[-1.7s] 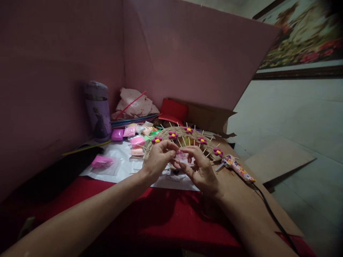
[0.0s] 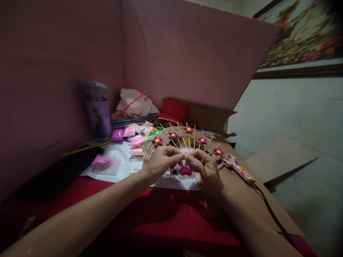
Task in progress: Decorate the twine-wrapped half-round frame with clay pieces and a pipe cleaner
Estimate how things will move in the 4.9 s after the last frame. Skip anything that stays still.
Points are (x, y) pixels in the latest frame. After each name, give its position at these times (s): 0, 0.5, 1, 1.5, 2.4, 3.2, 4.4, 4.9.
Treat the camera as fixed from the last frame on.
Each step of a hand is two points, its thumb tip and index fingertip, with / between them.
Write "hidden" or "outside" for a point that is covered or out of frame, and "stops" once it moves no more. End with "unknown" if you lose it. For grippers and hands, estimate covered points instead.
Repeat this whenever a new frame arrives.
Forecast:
right hand: (188, 157)/(189, 163) (186, 157)/(187, 163) (187, 158)/(188, 165) (187, 159)/(187, 169) (187, 158)/(189, 166) (187, 159)/(189, 168) (186, 161)/(187, 170) (186, 162)/(188, 171)

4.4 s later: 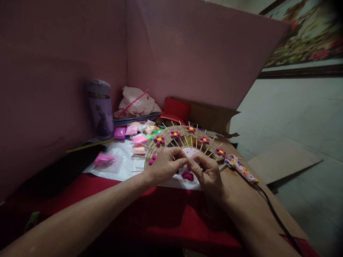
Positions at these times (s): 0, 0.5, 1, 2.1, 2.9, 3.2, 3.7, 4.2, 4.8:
small clear bag of magenta clay: (188, 173) (187, 174) (186, 173) (186, 172) (184, 173) (184, 173) (184, 172) (184, 169) (184, 166)
left hand: (190, 160)/(187, 163) (189, 161)/(188, 164) (187, 160)/(188, 164) (189, 158)/(187, 162) (189, 160)/(187, 163) (188, 159)/(187, 164) (189, 159)/(186, 162) (188, 155)/(185, 160) (185, 152)/(185, 158)

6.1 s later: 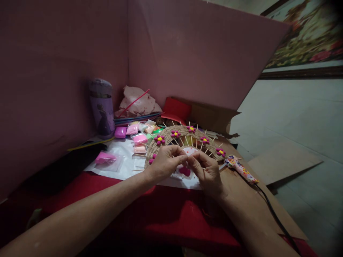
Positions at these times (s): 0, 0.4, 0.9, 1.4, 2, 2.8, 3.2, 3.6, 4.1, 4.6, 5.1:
small clear bag of magenta clay: (184, 169) (184, 169) (184, 167) (181, 161) (181, 167) (182, 167) (183, 165) (184, 166) (185, 164) stops
left hand: (190, 156)/(187, 160) (189, 157)/(187, 159) (188, 156)/(187, 158) (183, 151)/(184, 154) (183, 156)/(185, 160) (187, 156)/(186, 158) (188, 155)/(186, 156) (189, 157)/(188, 156) (183, 161)/(187, 159) (190, 159)/(189, 159) (193, 156)/(189, 162)
right hand: (188, 159)/(188, 165) (187, 159)/(188, 164) (188, 160)/(187, 163) (184, 152)/(184, 158) (188, 160)/(187, 165) (187, 158)/(186, 163) (191, 155)/(188, 162) stops

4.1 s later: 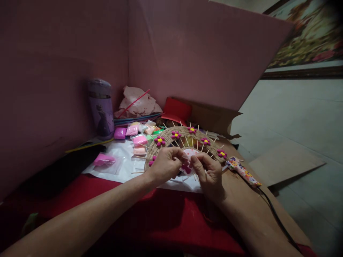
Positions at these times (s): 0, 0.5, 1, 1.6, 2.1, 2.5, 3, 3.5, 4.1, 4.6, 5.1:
left hand: (184, 163)/(188, 161) (190, 162)/(190, 162) (194, 159)/(190, 165) (194, 159)/(190, 165) (192, 157)/(190, 161) (191, 158)/(189, 161) (194, 157)/(189, 161) (192, 158)/(189, 162) stops
right hand: (192, 158)/(191, 166) (194, 157)/(191, 163) (193, 157)/(192, 164) (190, 160)/(191, 165) (191, 159)/(192, 165) (188, 160)/(189, 166) (189, 161)/(189, 167) (188, 161)/(189, 168) (187, 163)/(188, 172) stops

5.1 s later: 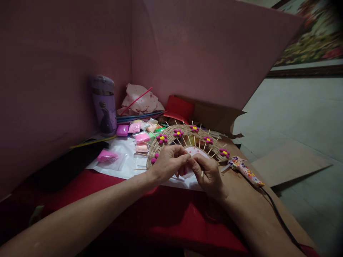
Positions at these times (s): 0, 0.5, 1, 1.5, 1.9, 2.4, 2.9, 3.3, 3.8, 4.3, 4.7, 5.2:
small clear bag of magenta clay: (185, 170) (184, 169) (183, 171) (184, 164) (184, 162) (185, 163) (185, 163) (185, 164) (185, 165) stops
left hand: (193, 157)/(189, 160) (191, 156)/(190, 160) (188, 158)/(188, 162) (187, 150)/(186, 155) (186, 148)/(185, 152) (190, 148)/(185, 153) (189, 149)/(187, 155) (187, 148)/(187, 155) (192, 153)/(193, 152) (190, 154)/(189, 154) (188, 154)/(189, 156) (189, 155)/(188, 160)
right hand: (189, 160)/(190, 170) (188, 161)/(187, 170) (186, 162)/(187, 170) (189, 156)/(190, 165) (190, 155)/(191, 164) (190, 155)/(193, 164) (190, 155)/(195, 165) (191, 156)/(195, 166) (189, 158)/(192, 168) (188, 158)/(191, 169) (187, 159)/(190, 169) (186, 162)/(188, 171)

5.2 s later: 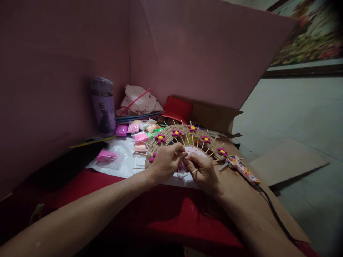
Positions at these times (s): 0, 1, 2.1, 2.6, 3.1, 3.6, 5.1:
left hand: (187, 154)/(185, 158) (188, 153)/(184, 159) (187, 155)/(181, 163) (186, 155)/(181, 164) (185, 155)/(181, 163) (185, 155)/(181, 164) (184, 152)/(184, 153)
right hand: (184, 160)/(186, 169) (184, 160)/(186, 169) (184, 161)/(185, 168) (185, 161)/(186, 168) (184, 162)/(185, 169) (184, 161)/(185, 169) (189, 154)/(190, 163)

